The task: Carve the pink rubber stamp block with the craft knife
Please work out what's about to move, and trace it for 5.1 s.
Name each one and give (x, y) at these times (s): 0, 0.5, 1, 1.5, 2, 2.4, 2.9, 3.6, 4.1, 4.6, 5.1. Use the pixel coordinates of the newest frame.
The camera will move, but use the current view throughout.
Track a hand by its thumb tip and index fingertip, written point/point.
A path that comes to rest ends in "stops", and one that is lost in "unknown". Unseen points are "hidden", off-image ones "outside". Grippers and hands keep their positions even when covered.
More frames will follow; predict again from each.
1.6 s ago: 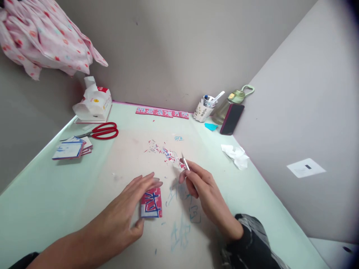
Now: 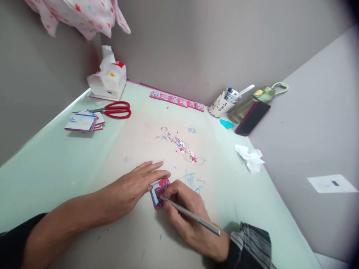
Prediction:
silver craft knife: (190, 214) (188, 216) (187, 210) (188, 209) (188, 210) (189, 211) (190, 212) (190, 213) (192, 216) (193, 240) (192, 232)
right hand: (167, 202)/(167, 206) (168, 202)/(166, 205) (164, 199)/(165, 204) (166, 196)/(169, 205) (167, 198)/(170, 205) (168, 198)/(170, 207) (167, 200)/(170, 209) (169, 203)/(171, 211) (169, 204)/(171, 213) (171, 214)/(166, 224) (168, 207)/(168, 214)

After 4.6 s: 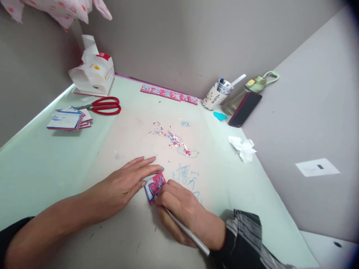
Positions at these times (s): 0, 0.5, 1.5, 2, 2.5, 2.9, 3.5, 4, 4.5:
silver craft knife: (185, 229) (185, 222) (184, 213) (182, 215) (182, 217) (183, 218) (184, 220) (186, 222) (188, 223)
right hand: (163, 207)/(158, 217) (160, 200)/(161, 207) (160, 195)/(165, 202) (158, 196)/(163, 203) (159, 196)/(163, 204) (160, 199)/(163, 207) (162, 201)/(164, 210) (162, 202)/(165, 212) (163, 203)/(166, 214)

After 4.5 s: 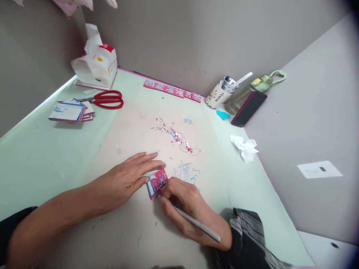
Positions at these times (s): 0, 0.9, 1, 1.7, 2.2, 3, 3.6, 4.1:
silver craft knife: (190, 219) (191, 221) (191, 221) (194, 221) (197, 227) (199, 216) (199, 222) (200, 226)
left hand: (153, 176)/(163, 166) (151, 176)/(163, 167) (151, 175)/(163, 167) (144, 189)/(169, 177) (151, 188)/(167, 180) (152, 190)/(166, 177) stops
right hand: (165, 199)/(168, 209) (166, 200)/(172, 209) (166, 200)/(172, 209) (167, 200)/(175, 208) (169, 202)/(175, 210) (169, 198)/(178, 206) (170, 198)/(180, 208) (172, 201)/(181, 210)

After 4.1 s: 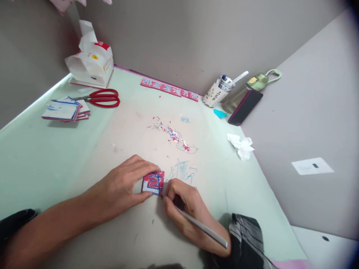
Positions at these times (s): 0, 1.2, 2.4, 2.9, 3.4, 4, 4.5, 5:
pink rubber stamp block: (153, 183) (147, 187) (151, 197) stops
silver craft knife: (195, 222) (195, 215) (194, 207) (195, 214) (194, 216) (194, 216) (195, 213) (195, 217)
left hand: (150, 188)/(161, 173) (141, 193)/(157, 177) (146, 203)/(157, 187) (147, 203)/(154, 195) stops
right hand: (168, 198)/(176, 207) (171, 195)/(178, 204) (168, 187)/(176, 198) (167, 188)/(174, 201) (167, 190)/(174, 201) (167, 191)/(174, 202) (169, 195)/(177, 203) (170, 197)/(179, 205)

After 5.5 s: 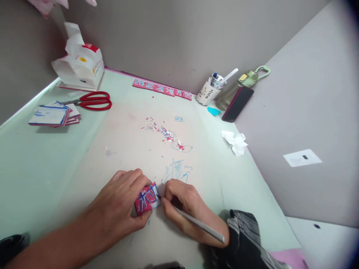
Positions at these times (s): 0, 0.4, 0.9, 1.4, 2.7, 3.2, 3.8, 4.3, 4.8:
pink rubber stamp block: (146, 200) (146, 199) (146, 199) (147, 200) (150, 193) (156, 192) (154, 188) (157, 188) (148, 194)
silver craft knife: (191, 218) (192, 221) (194, 223) (194, 232) (192, 219) (189, 215) (189, 211) (188, 211) (187, 214)
left hand: (142, 200)/(149, 194) (141, 201)/(148, 194) (141, 200)/(149, 194) (141, 201)/(147, 196) (146, 195)/(153, 202) (142, 197)/(156, 197) (139, 200)/(157, 196) (142, 199)/(156, 206) (146, 192)/(154, 198)
right hand: (166, 199)/(174, 206) (167, 202)/(174, 209) (169, 203)/(176, 212) (169, 205)/(174, 216) (165, 201)/(174, 212) stops

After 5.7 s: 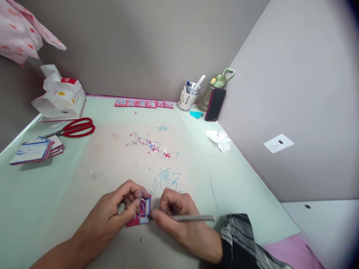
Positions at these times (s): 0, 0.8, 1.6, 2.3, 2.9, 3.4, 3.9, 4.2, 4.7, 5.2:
pink rubber stamp block: (139, 211) (141, 210) (134, 219) (140, 206) (137, 212) (141, 197) (80, 221) (111, 234) (119, 236) (122, 235)
silver craft knife: (183, 218) (167, 206) (164, 213) (169, 203) (173, 204) (188, 230) (122, 211) (149, 178) (150, 249) (145, 255)
left hand: (140, 199)/(143, 200) (143, 201)/(142, 205) (129, 182)/(128, 189) (133, 194)/(138, 183) (135, 216)/(142, 197) (137, 209)/(142, 188) (77, 232)/(72, 208) (109, 246)/(105, 223) (126, 248)/(117, 220) (126, 245)/(120, 220)
right hand: (153, 212)/(167, 217) (146, 208)/(154, 200) (141, 225)/(151, 209) (150, 202)/(157, 198) (156, 204)/(161, 196) (186, 223)/(171, 214) (117, 228)/(119, 188) (135, 174)/(140, 166) (165, 261)/(151, 246) (159, 268)/(148, 249)

